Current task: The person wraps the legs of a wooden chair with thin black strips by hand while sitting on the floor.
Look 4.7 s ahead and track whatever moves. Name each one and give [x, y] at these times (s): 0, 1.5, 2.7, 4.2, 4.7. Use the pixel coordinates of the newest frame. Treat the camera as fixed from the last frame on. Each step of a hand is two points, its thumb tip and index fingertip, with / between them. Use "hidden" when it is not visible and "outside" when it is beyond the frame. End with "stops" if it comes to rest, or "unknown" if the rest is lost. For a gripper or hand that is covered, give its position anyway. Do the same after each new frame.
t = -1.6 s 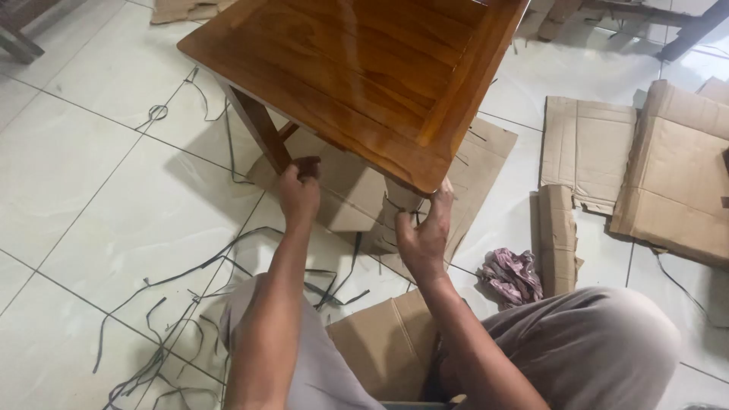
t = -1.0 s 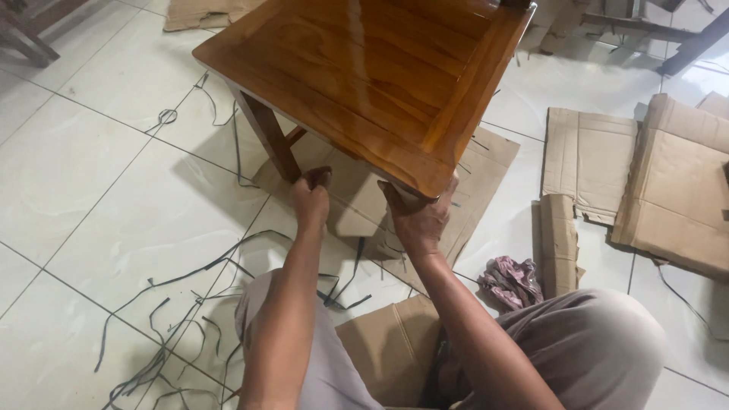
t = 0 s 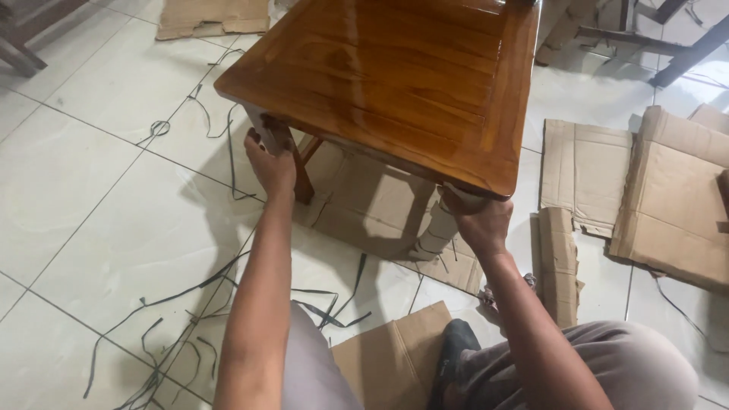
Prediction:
glossy wooden chair: [393, 77] [417, 85] [399, 110] [423, 112] [423, 112]
black strip with wide end: [353, 321] [353, 321] [353, 321] [348, 331] [331, 342]
left hand: [288, 133]/[251, 128] [322, 183]/[315, 167] [371, 249]/[351, 234] [327, 327]/[329, 315] [336, 340]/[338, 327]
right hand: [438, 192]/[463, 182] [509, 185]/[538, 187] [532, 146]/[556, 131] [373, 347]/[363, 329] [349, 365]/[349, 362]

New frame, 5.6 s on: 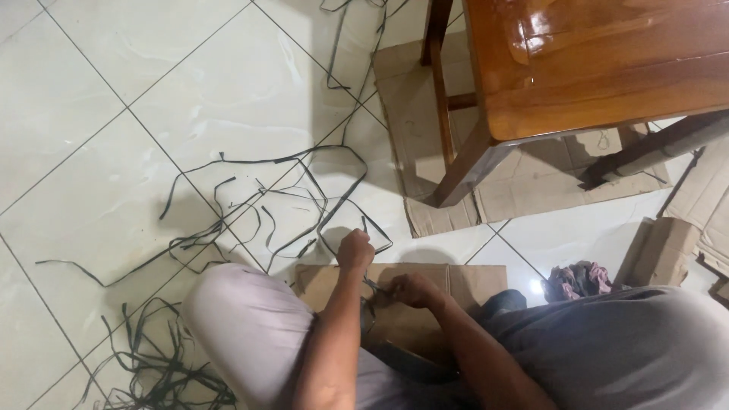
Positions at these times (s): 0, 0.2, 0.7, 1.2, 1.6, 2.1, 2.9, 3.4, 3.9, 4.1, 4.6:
thin black strip: hidden hidden hidden [396, 235] [398, 235] [401, 241] [407, 234] [433, 230] [443, 228] [443, 231] [449, 236]
bent black strip: [374, 228] [370, 228] [352, 221] [373, 208] [387, 206] [365, 193] [351, 192] [376, 216] [357, 215] [330, 217] [350, 199]
black strip with wide end: [376, 288] [380, 290] [399, 276] [403, 275] [403, 275] [403, 275] [403, 275] [403, 275] [413, 265] [397, 247] [407, 245]
left hand: [364, 242]/[367, 238] [361, 246]/[358, 245] [352, 222]/[349, 222] [377, 214]/[370, 206] [392, 210]/[388, 203] [371, 194]/[366, 192] [357, 196]/[353, 192] [397, 244]/[400, 230] [391, 269]/[382, 237] [372, 263]/[342, 242] [391, 243]/[383, 231]
right hand: [394, 294]/[390, 290] [396, 292]/[394, 290] [400, 284]/[395, 277] [410, 234]/[410, 236] [398, 241]/[398, 246] [404, 252]/[405, 257] [414, 247]/[414, 256] [442, 237]/[433, 238] [449, 234]/[439, 232] [447, 234]/[439, 232] [453, 242]/[447, 242]

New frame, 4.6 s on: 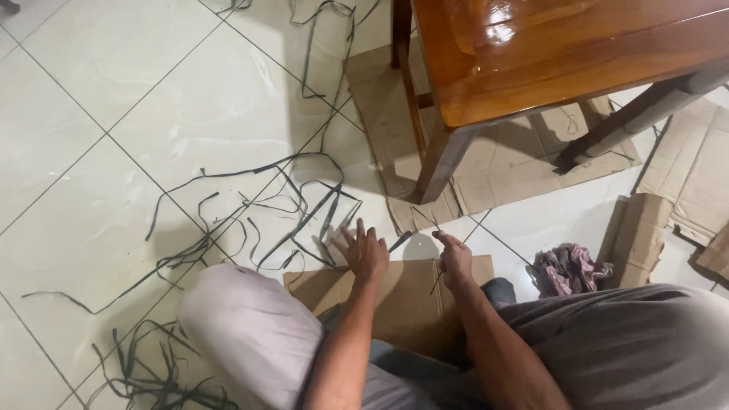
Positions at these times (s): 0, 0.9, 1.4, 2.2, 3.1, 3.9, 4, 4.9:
folded cardboard sleeve: [641, 241] [641, 241] [641, 241] [641, 241] [682, 239] [545, 237] [529, 227] [436, 170]
thin black strip: [436, 229] [472, 236] [501, 249] [532, 270] [639, 303] [548, 234] [539, 232] hidden
left hand: [381, 241]/[372, 231] [478, 246]/[478, 248] [504, 262]/[503, 263] [537, 281]/[536, 282] [584, 281]/[584, 277] [587, 268]/[569, 216] [563, 255]/[544, 205] [423, 190]/[419, 154]
right hand: [441, 235]/[435, 235] [480, 244]/[478, 244] [502, 258]/[499, 256] [537, 281]/[541, 275] [639, 303]/[635, 302] [526, 238]/[509, 241] [516, 225]/[499, 230] [470, 173]/[448, 183]

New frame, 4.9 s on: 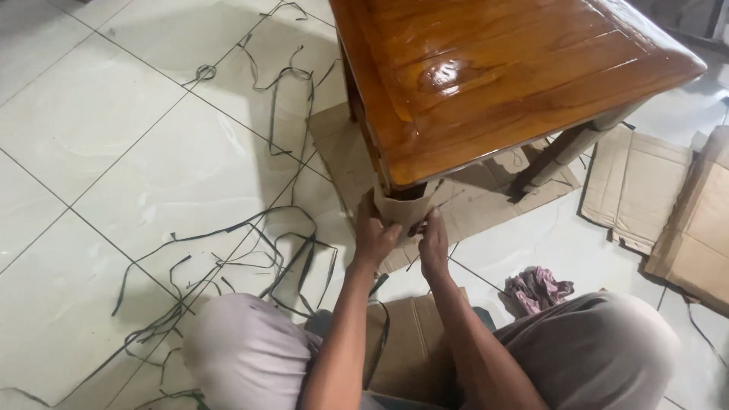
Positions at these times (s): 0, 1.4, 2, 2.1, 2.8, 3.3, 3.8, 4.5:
left hand: [393, 228]/[387, 195] [440, 212]/[404, 173] [430, 217]/[421, 185] [427, 217]/[421, 183] [438, 216]/[411, 174] [439, 201]/[404, 169] [433, 204]/[411, 178] [444, 201]/[419, 182]
right hand: [437, 209]/[418, 218] [404, 220]/[421, 198] [392, 219]/[416, 205] [391, 220]/[417, 202] [401, 225]/[420, 208] [397, 225]/[413, 216] [394, 221]/[417, 214] [401, 229]/[418, 216]

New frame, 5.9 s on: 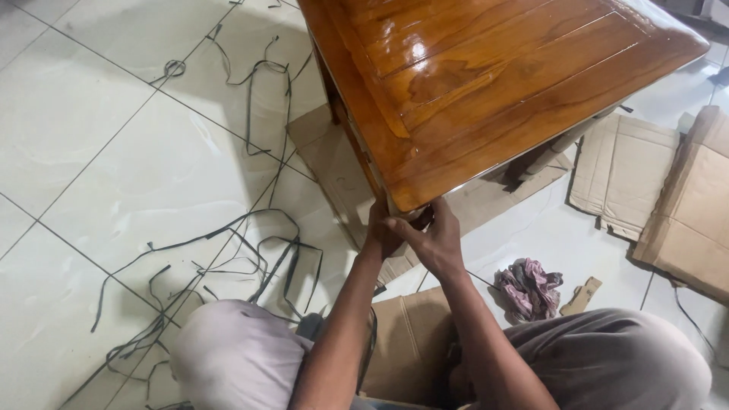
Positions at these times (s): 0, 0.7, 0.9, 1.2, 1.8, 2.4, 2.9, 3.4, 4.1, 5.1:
folded cardboard sleeve: [404, 219] [400, 228] [397, 232] [397, 234] [402, 228] [407, 228] [410, 223] stops
thin black strip: hidden hidden [361, 185] [369, 194] [387, 212] [401, 221] [411, 223] [418, 218] [416, 222] [412, 225]
left hand: [380, 180]/[403, 185] [411, 228]/[387, 179] [371, 204]/[380, 177] [376, 196]/[377, 188] [380, 209]/[380, 207] [391, 212]/[394, 216] [394, 218]/[397, 225] [399, 217]/[399, 221] [405, 221]/[404, 223] [412, 224]/[409, 229]
right hand: [390, 225]/[411, 201] [391, 222]/[401, 205] [392, 219]/[400, 206] [389, 222]/[404, 205] [391, 221]/[412, 206] [408, 221]/[428, 207] [417, 223]/[425, 211] [447, 207]/[445, 207] [422, 223]/[422, 225] [402, 245]/[404, 244]

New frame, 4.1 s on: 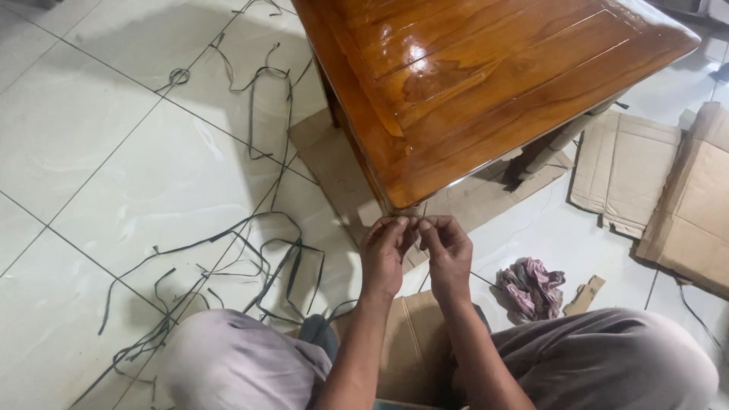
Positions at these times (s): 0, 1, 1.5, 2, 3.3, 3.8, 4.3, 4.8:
right hand: [420, 222]/[420, 223] [400, 243]/[402, 243] [413, 232]/[420, 224] [417, 232]/[412, 234] [414, 228]/[413, 228] [412, 227]/[410, 222] stops

